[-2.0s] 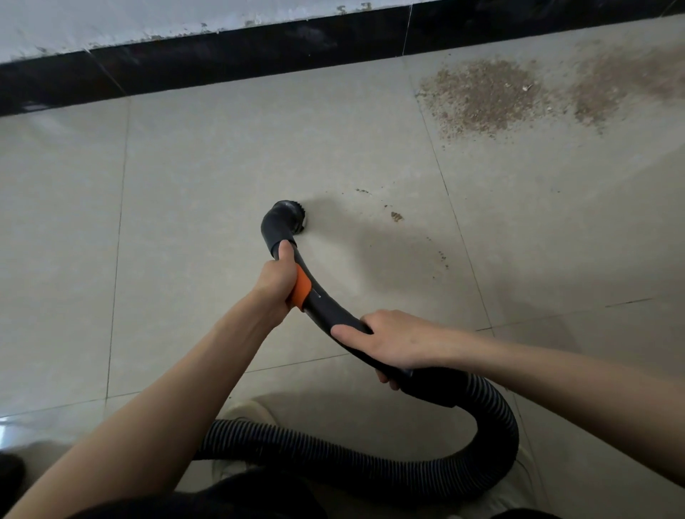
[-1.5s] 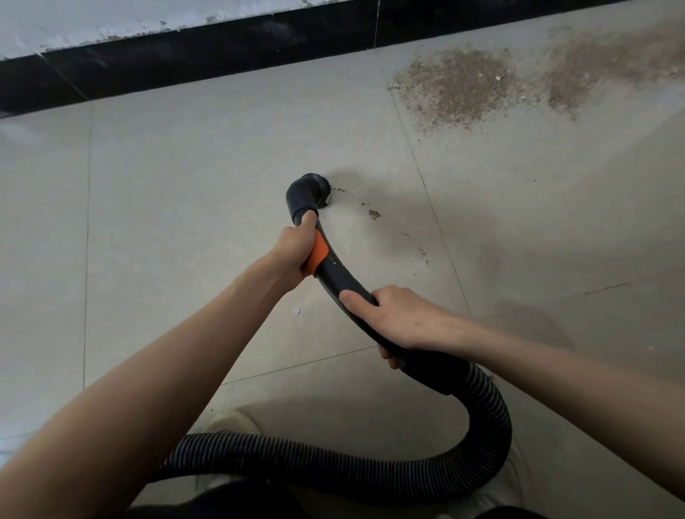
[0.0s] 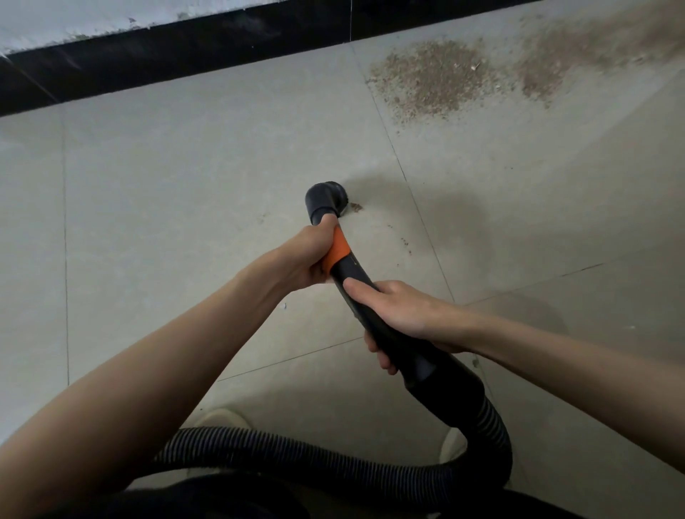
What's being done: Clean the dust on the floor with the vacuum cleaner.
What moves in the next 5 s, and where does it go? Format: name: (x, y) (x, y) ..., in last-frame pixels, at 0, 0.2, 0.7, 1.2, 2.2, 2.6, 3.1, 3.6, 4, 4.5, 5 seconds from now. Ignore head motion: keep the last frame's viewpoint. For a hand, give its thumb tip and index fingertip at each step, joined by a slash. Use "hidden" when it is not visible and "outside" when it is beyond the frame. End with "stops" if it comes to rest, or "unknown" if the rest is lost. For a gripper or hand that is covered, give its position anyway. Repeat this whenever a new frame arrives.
black vacuum hose with orange-trimmed handle and nozzle: (349, 272) (351, 269) (370, 267) (298, 290) (362, 321) (415, 317) (458, 338) (452, 358) (386, 312) (285, 264) (320, 278)
left hand: (335, 222)/(340, 241) (341, 221)/(343, 239) (355, 208)/(360, 231) (258, 241)/(268, 260) (341, 255)/(348, 282) (405, 244)/(404, 273) (456, 266)/(451, 296) (446, 286)/(443, 314) (365, 252)/(368, 276) (249, 221)/(261, 242) (275, 230)/(285, 247)
right hand: (338, 281)/(359, 316) (342, 279)/(360, 317) (363, 276)/(376, 308) (288, 298)/(319, 320) (359, 327)/(377, 361) (414, 322)/(419, 359) (460, 344)/(463, 388) (455, 364)/(454, 406) (386, 316)/(401, 363) (283, 266)/(310, 297) (318, 282)/(343, 311)

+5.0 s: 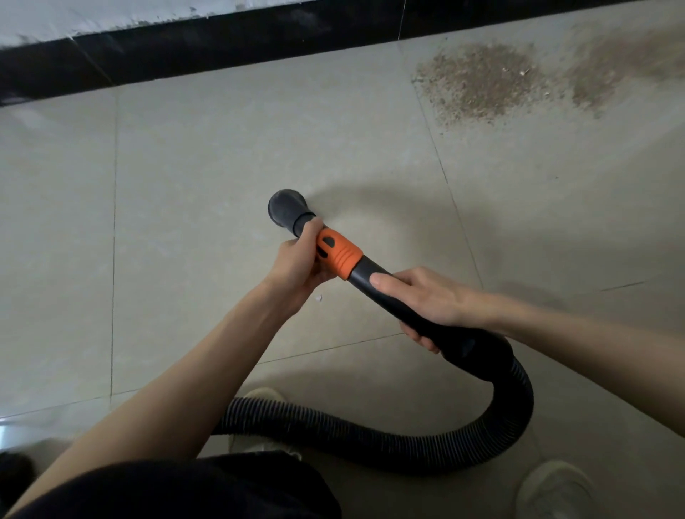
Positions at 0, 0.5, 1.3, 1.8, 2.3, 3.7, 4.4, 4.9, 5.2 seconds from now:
black vacuum hose with orange-trimmed handle and nozzle: (365, 273) (367, 285) (419, 354) (439, 328) (455, 222) outside (422, 105) (483, 87) (510, 94)
left hand: (323, 222)/(331, 240) (323, 238)/(329, 253) (367, 298)/(383, 318) (379, 270)/(392, 286) (440, 192)/(432, 217) outside (403, 75)/(418, 105) (468, 61)/(463, 86) (493, 63)/(481, 90)
right hand: (366, 276)/(387, 307) (370, 290)/(390, 318) (424, 360)/(442, 389) (446, 329)/(461, 364) (455, 222)/(465, 257) (480, 42)/(502, 24) (446, 131)/(444, 143) (512, 102)/(515, 116) (546, 106)/(538, 127)

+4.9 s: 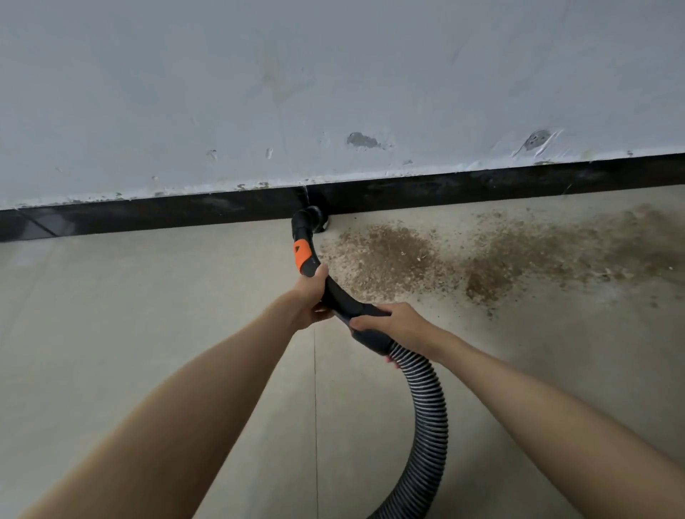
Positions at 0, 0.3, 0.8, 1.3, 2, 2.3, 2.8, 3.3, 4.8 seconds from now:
black vacuum hose with orange-trimmed handle and nozzle: (335, 294) (372, 297) (430, 295) (486, 293) (571, 288) (564, 283) (430, 274) (354, 333) (495, 301)
left hand: (327, 266)/(329, 283) (359, 266)/(359, 282) (414, 261)/(406, 281) (471, 256)/(460, 276) (560, 247)/(544, 268) (553, 240)/(541, 259) (408, 223)/(401, 247) (327, 290)/(328, 309) (477, 252)/(470, 276)
right hand: (348, 321)/(360, 330) (391, 324)/(401, 333) (452, 321)/(462, 332) (506, 320)/(514, 333) (579, 307)/(589, 328) (572, 305)/(583, 325) (452, 306)/(468, 326) (379, 363)/(399, 372) (519, 327)/(534, 349)

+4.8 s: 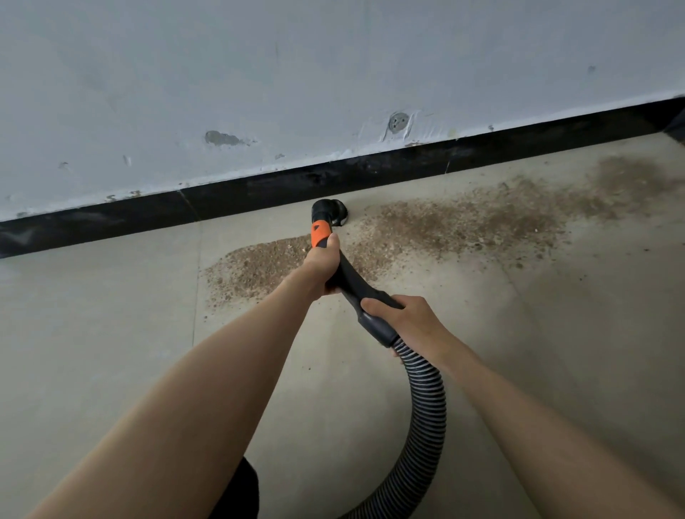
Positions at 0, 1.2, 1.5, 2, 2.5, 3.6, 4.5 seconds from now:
black vacuum hose with orange-trimmed handle and nozzle: (349, 279) (418, 262) (359, 262) (204, 299) (188, 350) (283, 319) (379, 288)
left hand: (333, 235)/(337, 259) (412, 214)/(407, 238) (349, 216)/(348, 240) (190, 256)/(204, 278) (175, 307)/(191, 327) (274, 270)/(277, 293) (373, 241)/(372, 266)
right hand: (360, 301)/(379, 320) (426, 280)/(437, 307) (367, 286)/(377, 303) (193, 319)/(221, 338) (176, 370)/(211, 389) (275, 336)/(300, 363) (377, 301)/(403, 328)

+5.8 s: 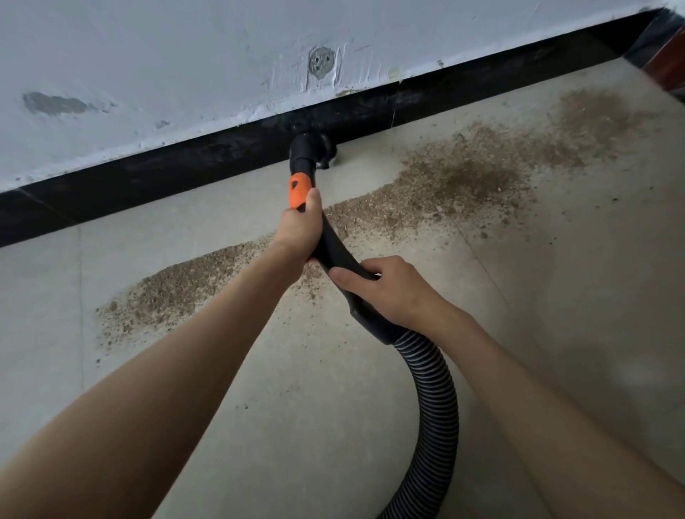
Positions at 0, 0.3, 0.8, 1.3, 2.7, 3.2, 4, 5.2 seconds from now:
black vacuum hose with orange-trimmed handle and nozzle: (331, 249) (343, 240) (391, 228) (323, 255) (81, 464) (115, 433) (74, 434) (39, 501)
left hand: (313, 189)/(317, 219) (328, 186)/(329, 215) (384, 172)/(380, 203) (317, 194)/(316, 221) (53, 401)/(85, 412) (95, 368)/(120, 387) (49, 371)/(61, 397) (2, 438)/(26, 455)
right hand: (330, 267)/(367, 294) (341, 256)/(369, 283) (386, 244)/(419, 270) (320, 279)/(358, 307) (42, 515)/outside (83, 479)/(163, 495) (47, 470)/(128, 485) outside

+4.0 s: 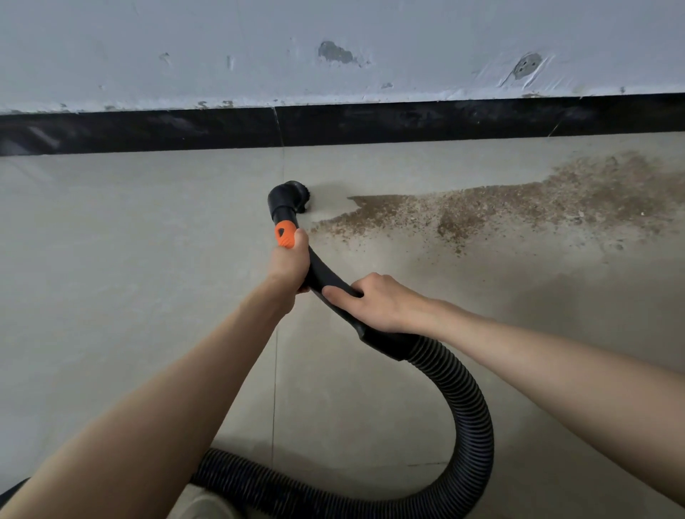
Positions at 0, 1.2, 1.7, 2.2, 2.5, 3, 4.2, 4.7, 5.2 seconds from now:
black vacuum hose with orange-trimmed handle and nozzle: (320, 275) (292, 308) (334, 328) (327, 345) (337, 347) (323, 363) (443, 411) (419, 383) (326, 321)
left hand: (301, 232)/(305, 252) (265, 265)/(273, 282) (308, 281)/(314, 298) (304, 300)/(310, 314) (315, 297)/(317, 312) (300, 302)/(306, 322) (414, 334)/(416, 353) (402, 314)/(404, 337) (308, 274)/(309, 290)
right hand: (320, 285)/(355, 316) (298, 322)/(340, 346) (343, 347)/(384, 375) (328, 362)/(362, 393) (340, 370)/(367, 399) (320, 381)/(350, 411) (452, 429)/(479, 477) (419, 402)/(443, 445) (325, 335)/(360, 367)

